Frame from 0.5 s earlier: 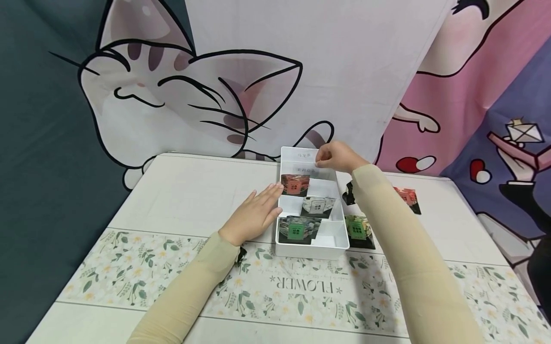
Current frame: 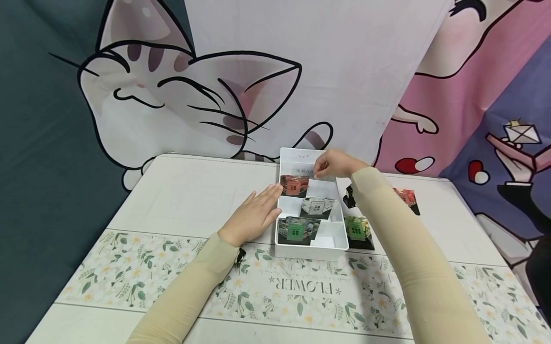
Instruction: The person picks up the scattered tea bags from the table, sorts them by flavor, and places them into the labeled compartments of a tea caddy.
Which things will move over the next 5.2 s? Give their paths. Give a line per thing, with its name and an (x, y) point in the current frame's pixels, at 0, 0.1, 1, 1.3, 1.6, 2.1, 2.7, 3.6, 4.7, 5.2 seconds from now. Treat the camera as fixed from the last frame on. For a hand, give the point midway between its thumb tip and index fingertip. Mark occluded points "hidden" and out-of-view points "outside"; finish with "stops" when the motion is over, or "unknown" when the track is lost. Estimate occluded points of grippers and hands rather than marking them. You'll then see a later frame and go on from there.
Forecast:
right hand: (316, 178) (316, 178) (315, 176) (315, 170) (317, 165) (319, 164) (322, 162) (354, 169) (394, 185) (407, 198)

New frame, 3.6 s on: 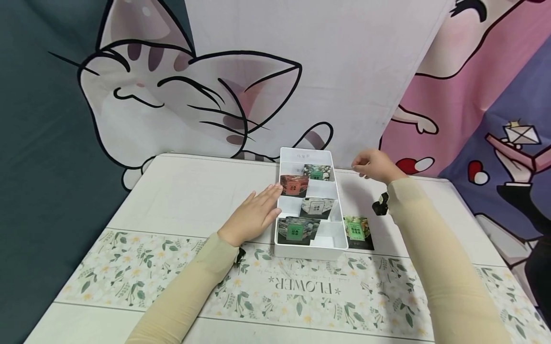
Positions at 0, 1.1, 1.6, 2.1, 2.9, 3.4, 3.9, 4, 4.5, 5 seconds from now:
red tea bag: (407, 199) (407, 199) (399, 200) (400, 199) (400, 197) (399, 196) (397, 195) (396, 195) (395, 190) (386, 185)
right hand: (354, 169) (394, 186) (406, 199) unknown

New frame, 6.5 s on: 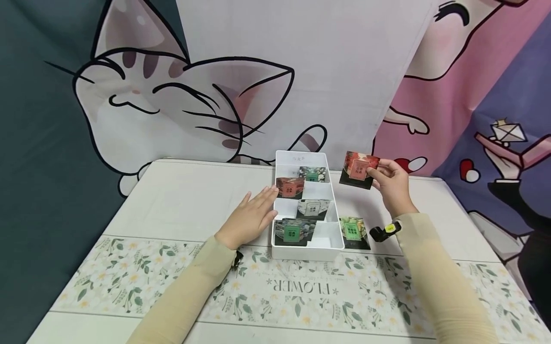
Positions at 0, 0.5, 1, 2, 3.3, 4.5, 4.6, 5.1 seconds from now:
red tea bag: (359, 170) (347, 166) (329, 169) (306, 177) (291, 185) stops
right hand: (371, 165) (356, 161) (338, 163) (315, 171) (301, 181) (312, 176) (314, 174) (327, 173)

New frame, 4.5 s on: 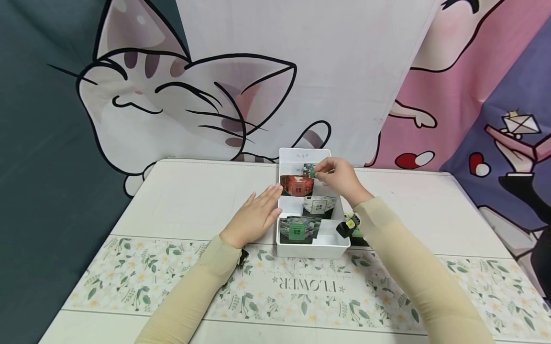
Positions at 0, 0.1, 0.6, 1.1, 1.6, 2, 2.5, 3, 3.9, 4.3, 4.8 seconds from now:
yellow-green tea bag: (359, 239) (359, 239) (359, 239) (359, 239) (359, 239) (359, 239) (359, 229) (359, 229) (358, 229) stops
right hand: (317, 173) (319, 171) (332, 170) (347, 177) (358, 191) (365, 201) (366, 217) (364, 220) (360, 218) (357, 216) (357, 214)

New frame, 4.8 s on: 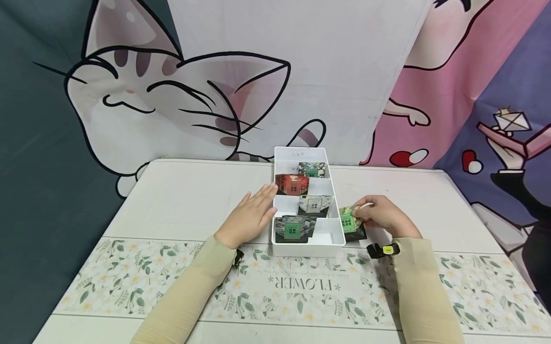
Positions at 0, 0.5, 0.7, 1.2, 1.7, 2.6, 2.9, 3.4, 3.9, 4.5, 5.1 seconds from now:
yellow-green tea bag: (352, 224) (351, 219) (351, 212) (350, 207) (350, 201) (352, 179) (354, 167) (346, 153) (330, 144) (315, 142) (307, 149)
right hand: (352, 212) (355, 208) (358, 202) (360, 198) (362, 194) (368, 175) (371, 163) (361, 148) (343, 137) (327, 134) (317, 142)

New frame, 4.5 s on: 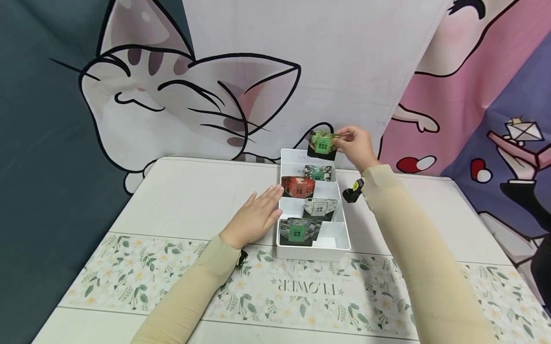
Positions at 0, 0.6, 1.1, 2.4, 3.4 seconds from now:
yellow-green tea bag: (323, 145) (314, 152) (308, 156) stops
right hand: (334, 138) (324, 145) (317, 151) (320, 156) (330, 155)

